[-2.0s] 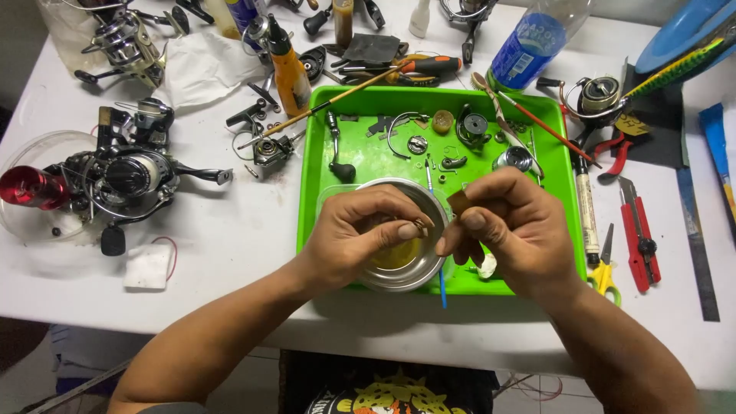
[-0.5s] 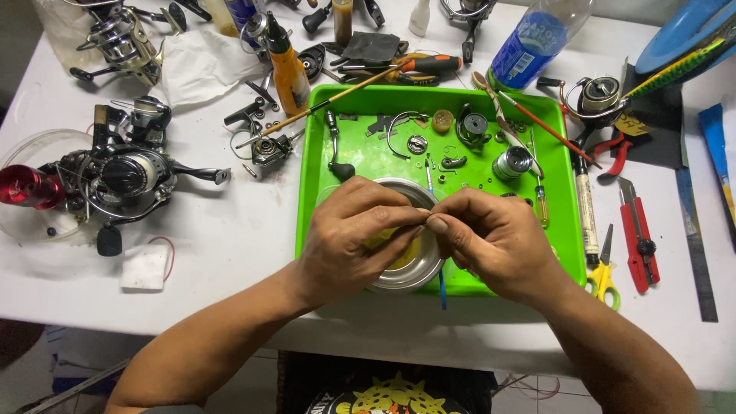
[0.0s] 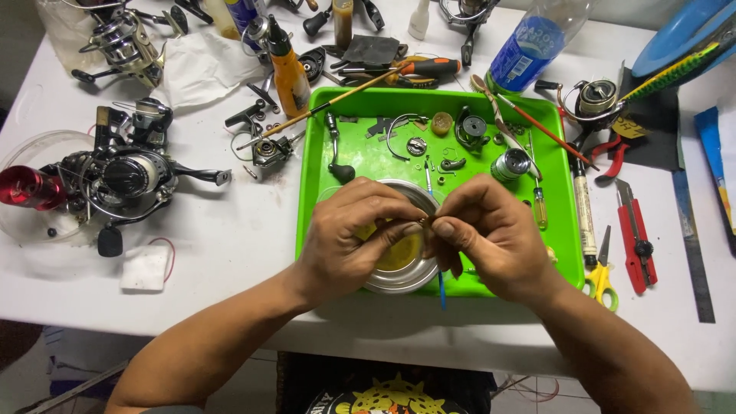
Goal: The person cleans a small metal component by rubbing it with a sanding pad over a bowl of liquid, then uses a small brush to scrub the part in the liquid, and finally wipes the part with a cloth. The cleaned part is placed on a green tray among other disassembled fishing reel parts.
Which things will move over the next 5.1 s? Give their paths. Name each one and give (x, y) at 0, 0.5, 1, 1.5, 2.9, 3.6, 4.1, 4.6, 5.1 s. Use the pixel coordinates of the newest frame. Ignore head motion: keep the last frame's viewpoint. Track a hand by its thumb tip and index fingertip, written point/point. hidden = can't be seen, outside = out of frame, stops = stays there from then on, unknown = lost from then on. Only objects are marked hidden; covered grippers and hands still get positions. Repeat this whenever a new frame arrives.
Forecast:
small brown sandpaper piece: (432, 220) (425, 225) (418, 229) (424, 224) (428, 223) (432, 221) (429, 224) (416, 222) (417, 220)
left hand: (417, 225)/(418, 216) (420, 226)/(422, 223) (428, 239)/(428, 235) (423, 228)/(427, 226) (420, 228)/(423, 217) (419, 228)/(421, 218) (420, 229)/(426, 223) stops
right hand: (440, 228)/(447, 220) (427, 228)/(431, 219) (425, 231)/(431, 217) (429, 229)/(428, 210) (432, 228)/(427, 225) (447, 222)/(432, 213) (432, 229)/(434, 216) (427, 224)/(426, 212) (426, 225)/(422, 209)

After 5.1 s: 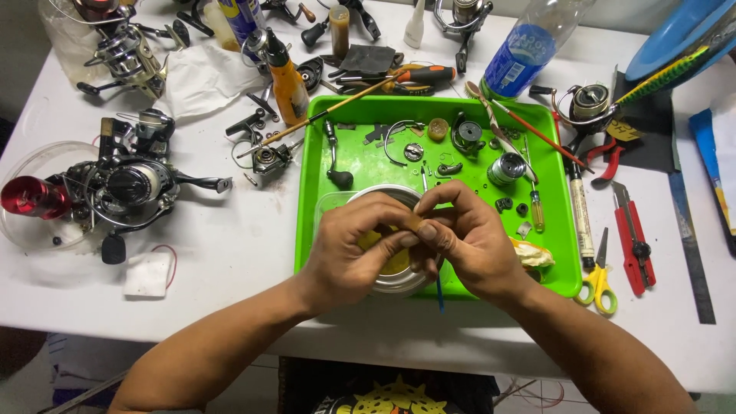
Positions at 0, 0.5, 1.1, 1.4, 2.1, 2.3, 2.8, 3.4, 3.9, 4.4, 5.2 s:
small metal coil spring: hidden hidden (410, 219) (416, 222) (417, 225) (417, 226) (422, 230) (422, 233) (424, 234) hidden hidden
small brown sandpaper piece: (414, 223) (416, 221) (425, 218) (424, 221) (423, 225) (422, 224) (426, 227) (426, 230) (429, 233) (424, 252) (424, 247)
left hand: (420, 230)/(421, 227) (419, 231)/(420, 228) (404, 218)/(412, 210) (410, 225)/(416, 214) (420, 232)/(416, 225) (415, 228)/(413, 219) (419, 233)/(418, 225) (421, 238)/(421, 227) (425, 240)/(418, 228) (413, 254)/(418, 237) (418, 258)/(419, 242)
right hand: (423, 228)/(419, 212) (424, 227)/(419, 210) (430, 221)/(433, 216) (419, 223)/(424, 227) (438, 222)/(435, 227) (433, 228)/(430, 219) (429, 224)/(429, 225) (430, 237)/(428, 225) (429, 242)/(433, 234) (437, 261)/(431, 259) (436, 258)/(434, 257)

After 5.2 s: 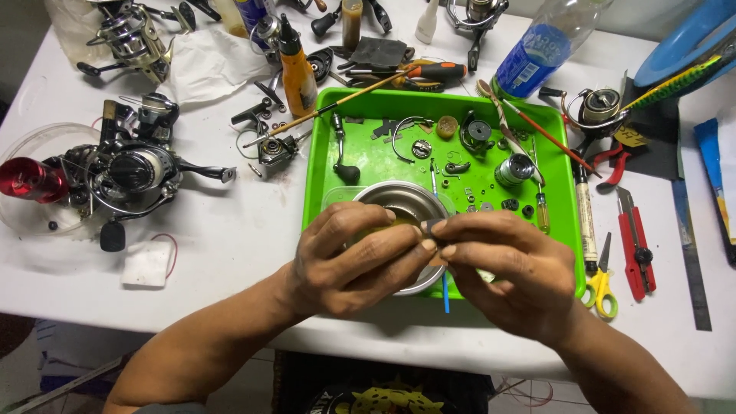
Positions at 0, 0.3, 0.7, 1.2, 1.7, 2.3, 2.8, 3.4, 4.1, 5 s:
small metal coil spring: hidden hidden hidden hidden (417, 215) (430, 240) (431, 237) hidden hidden (429, 241)
small brown sandpaper piece: (436, 247) (440, 243) (436, 247) (437, 235) (460, 220) (437, 238) (447, 234) (426, 240) (427, 239) (439, 236)
left hand: (431, 259)/(433, 242) (426, 259)/(433, 249) (436, 258)/(434, 241) (423, 248)/(433, 241) (411, 221)/(410, 210) (425, 242)/(432, 232) (425, 241)/(429, 231) (429, 248)/(424, 239) (426, 245)/(422, 238) (425, 244)/(428, 239)
right hand: (447, 259)/(446, 258) (452, 252)/(447, 248) (448, 258)/(444, 255) (444, 247)/(444, 242) (472, 228)/(474, 222) (443, 249)/(450, 233) (460, 241)/(463, 229) (436, 249)/(446, 234) (435, 246)/(436, 224) (442, 251)/(452, 234)

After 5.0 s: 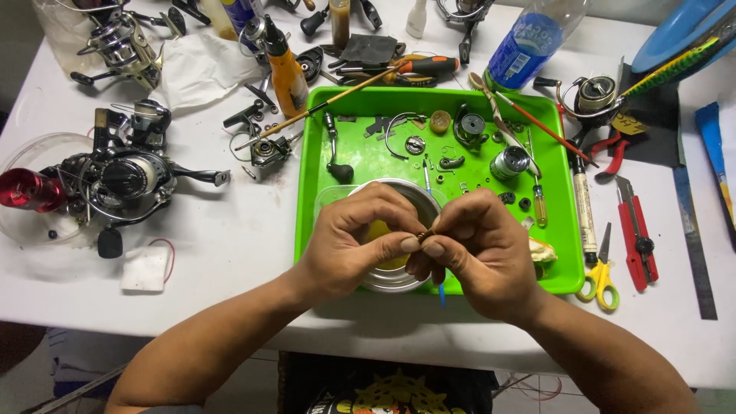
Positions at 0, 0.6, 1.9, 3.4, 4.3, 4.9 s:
right hand: (434, 246)/(443, 229) (424, 236)/(430, 214) (430, 236)/(423, 218) (436, 237)/(437, 228) stops

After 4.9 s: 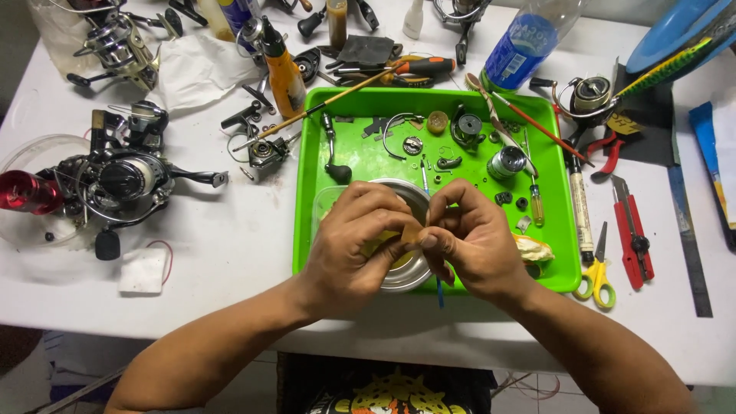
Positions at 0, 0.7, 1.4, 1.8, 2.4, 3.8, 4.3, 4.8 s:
left hand: (421, 237)/(415, 227) (410, 230)/(411, 223) (411, 227)/(410, 224) (402, 231)/(412, 227) (414, 231)/(410, 227) (410, 231)/(407, 225) stops

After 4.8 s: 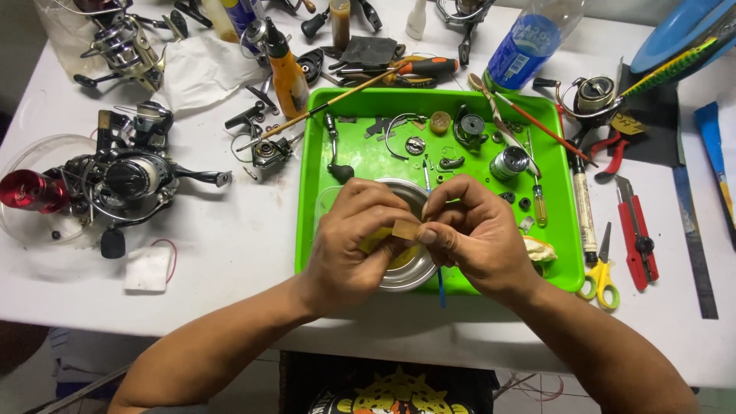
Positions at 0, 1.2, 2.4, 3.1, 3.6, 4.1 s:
small brown sandpaper piece: (407, 230) (413, 229) (449, 220) (434, 238) (436, 246) (431, 249)
right hand: (423, 233)/(430, 215) (425, 233)/(426, 217) (453, 236)/(446, 223) (435, 239)/(437, 229) (430, 248)/(442, 240) (437, 246)/(438, 243)

